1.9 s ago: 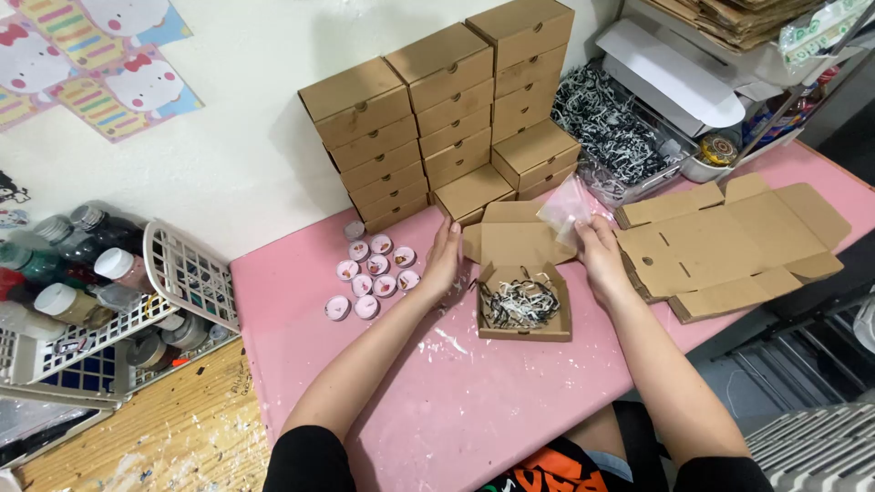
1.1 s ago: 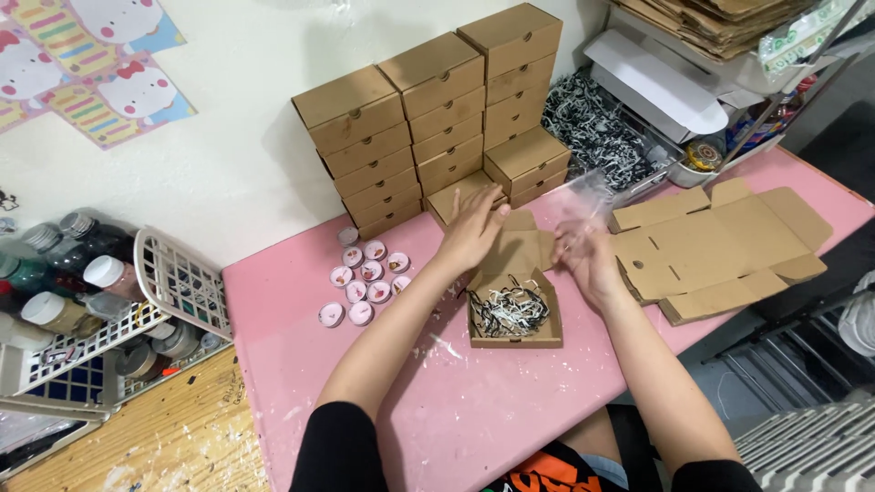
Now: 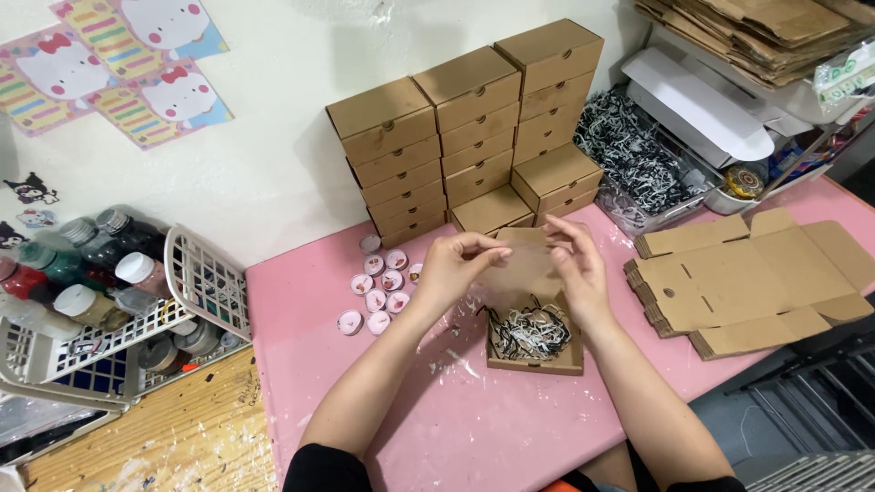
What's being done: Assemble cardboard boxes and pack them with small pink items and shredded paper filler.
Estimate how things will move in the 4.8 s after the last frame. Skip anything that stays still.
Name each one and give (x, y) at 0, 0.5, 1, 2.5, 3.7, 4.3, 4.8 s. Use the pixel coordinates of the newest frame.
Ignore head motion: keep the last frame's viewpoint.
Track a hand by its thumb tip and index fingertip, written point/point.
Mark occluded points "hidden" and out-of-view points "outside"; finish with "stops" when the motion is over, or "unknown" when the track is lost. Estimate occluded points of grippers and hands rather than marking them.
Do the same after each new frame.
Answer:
clear plastic bag: (522, 260) (521, 264) (502, 304) (424, 223) (486, 272) (537, 272) (564, 282)
small round pink tin: hidden hidden hidden (425, 297) (483, 282) (556, 284) (581, 298)
left hand: (503, 253)/(504, 248) (501, 252)/(499, 251) (502, 288)/(501, 274) (424, 238)/(424, 232) (471, 254)/(465, 243) (495, 288)/(488, 245) (486, 323)/(484, 309)
right hand: (552, 251)/(553, 220) (533, 266)/(535, 246) (521, 288)/(517, 271) (426, 318)/(435, 283) (514, 266)/(500, 240) (573, 277)/(574, 248) (600, 294)/(601, 271)

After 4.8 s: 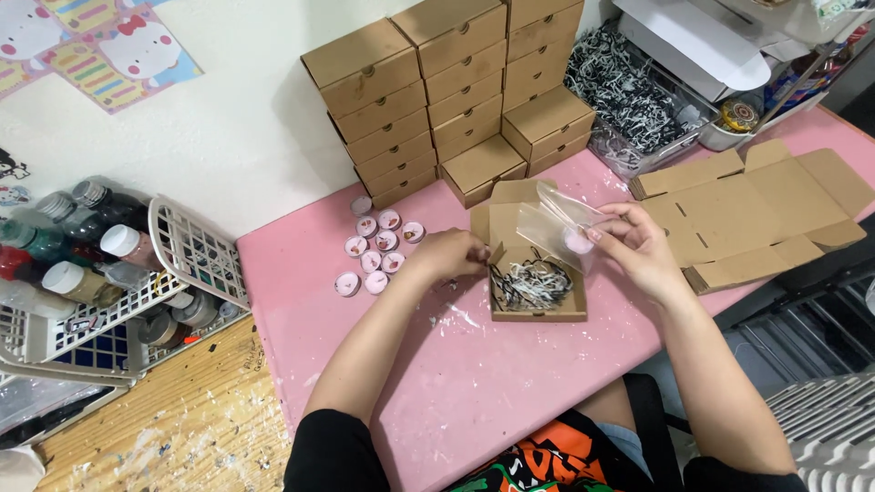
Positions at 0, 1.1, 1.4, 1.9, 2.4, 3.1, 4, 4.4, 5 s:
brown cardboard box: (533, 268) (542, 264) (542, 255) (541, 248) (503, 219) (499, 212) (502, 220) (493, 169) (492, 142)
clear plastic bag: (561, 225) (530, 284) (533, 279) (527, 263) (499, 233) hidden hidden hidden hidden
small round pink tin: (578, 241) (549, 293) (552, 284) (547, 268) (513, 240) hidden hidden hidden hidden
left hand: (482, 274)/(480, 260) (511, 312)/(488, 248) (521, 322)/(503, 247) (521, 304)/(485, 232) (492, 263)/(453, 206) (483, 250)/(451, 207) (492, 269)/(467, 227) (484, 211)/(456, 176) (487, 171)/(440, 150)
right hand: (597, 235)/(597, 211) (555, 287)/(557, 261) (575, 257)/(573, 252) (579, 231)/(589, 207) (520, 247)/(529, 198) (526, 234)/(528, 197) (524, 256)/(516, 224) (548, 202)/(559, 152) (541, 178)/(538, 126)

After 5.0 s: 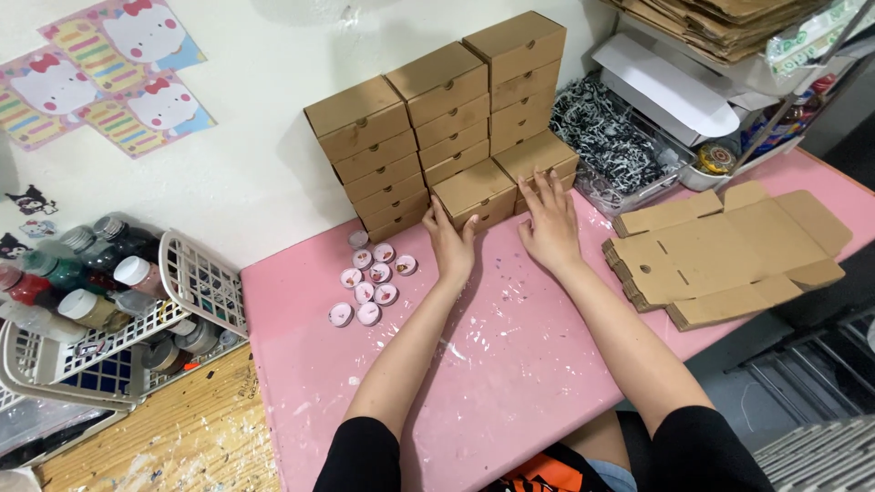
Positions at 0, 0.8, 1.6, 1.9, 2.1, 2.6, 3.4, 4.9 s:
brown fold-up cardboard box: (727, 250) (740, 253) (541, 189) (495, 211) (500, 205) (520, 223) (510, 196) (525, 248)
left hand: (475, 217)/(430, 196) (622, 285)/(623, 254) (516, 268)/(481, 175) (483, 243)/(435, 195) (452, 237)/(419, 190) (491, 245)/(455, 189) (490, 240)/(459, 213) (486, 249)/(491, 246)
right hand: (526, 224)/(522, 177) (636, 246)/(642, 248) (552, 299)/(530, 286) (593, 211)/(583, 189) (546, 255)/(553, 198) (567, 265)/(591, 188) (526, 253)/(558, 198) (550, 236)/(574, 235)

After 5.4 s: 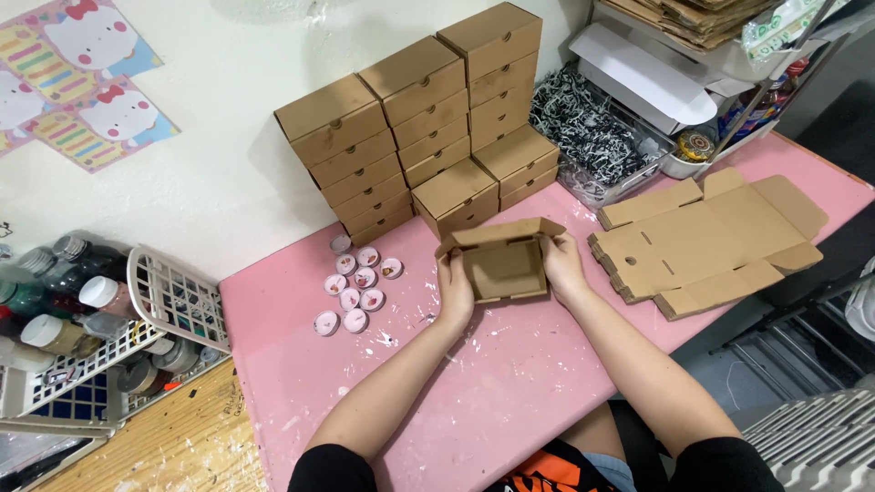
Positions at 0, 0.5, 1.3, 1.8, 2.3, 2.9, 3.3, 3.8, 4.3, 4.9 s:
brown fold-up cardboard box: (502, 260) (501, 258) (498, 252) (494, 255) (498, 264) (521, 282) stops
clump of black and white shredded paper: hidden hidden hidden hidden hidden hidden (612, 125) (599, 96) (573, 41) (511, 197)
left hand: (455, 252)/(454, 240) (457, 248)/(449, 240) (461, 244)/(450, 241) (465, 255)/(445, 240) (459, 252)/(413, 240) (580, 172)/(576, 142) (613, 143)/(612, 103) (604, 89)/(605, 75) (585, 40)/(585, 30) (510, 195)/(513, 182)
right hand: (541, 235)/(528, 228) (527, 239)/(531, 228) (520, 230)/(517, 227) (514, 240)/(511, 236) (520, 241)/(537, 212) (609, 166)/(608, 134) (628, 132)/(647, 90) (635, 153)/(636, 139) (632, 149)/(630, 144) (551, 188)/(540, 148)

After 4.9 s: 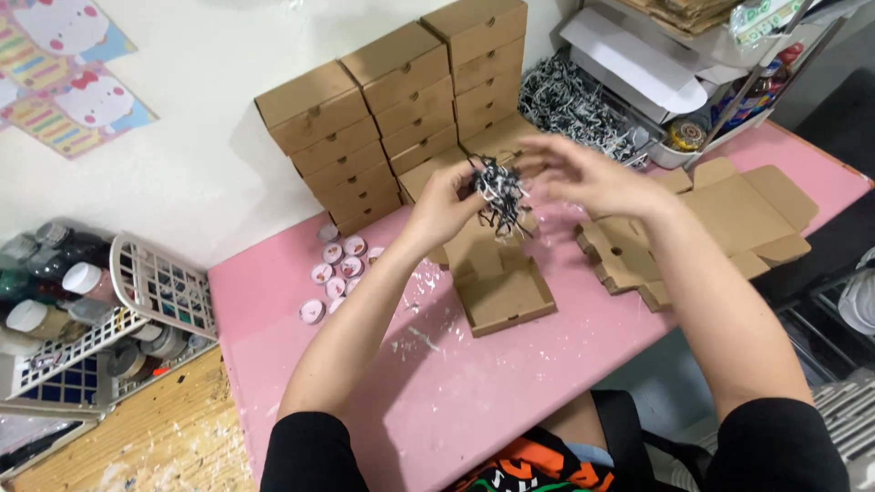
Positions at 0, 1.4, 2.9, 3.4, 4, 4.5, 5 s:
clump of black and white shredded paper: (499, 194) (507, 301) (517, 301) stops
pile of black and white shredded paper: (574, 109) (574, 109) (576, 79) (576, 75) (554, 117) stops
stack of clear plastic bags: hidden hidden (612, 138) (625, 124) (578, 157) (393, 296) (411, 313)
left hand: (490, 195)/(494, 182) (473, 328)/(475, 313) (586, 104)/(574, 85) (598, 95)/(592, 99) (531, 127)/(541, 111) (388, 275)/(383, 271) (388, 273)/(380, 240)
right hand: (530, 189)/(520, 148) (530, 258)/(521, 252) (602, 163)/(614, 145) (644, 115)/(641, 106) (607, 133)/(599, 125) (410, 258)/(407, 247) (418, 259)/(406, 251)

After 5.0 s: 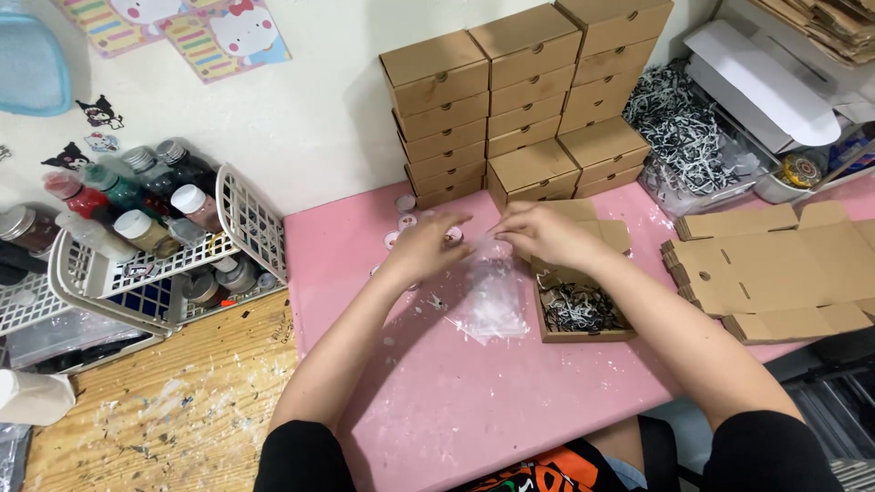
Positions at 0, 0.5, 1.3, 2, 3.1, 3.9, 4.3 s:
small round pink tin: (453, 235) hidden hidden hidden (457, 238) (513, 205) (516, 254)
clear plastic bag: hidden (488, 239) (487, 241) (498, 264) (448, 198) (476, 277) (502, 289)
left hand: (470, 250)/(467, 216) (483, 224)/(476, 205) (485, 224)/(473, 204) (495, 245)/(491, 231) (439, 200)/(436, 193) (471, 261)/(472, 253) (504, 286)/(506, 278)
right hand: (503, 242)/(491, 231) (519, 238)/(518, 202) (525, 226)/(518, 206) (511, 253)/(509, 241) (469, 256)/(469, 226) (521, 218)/(507, 182) (532, 266)/(504, 238)

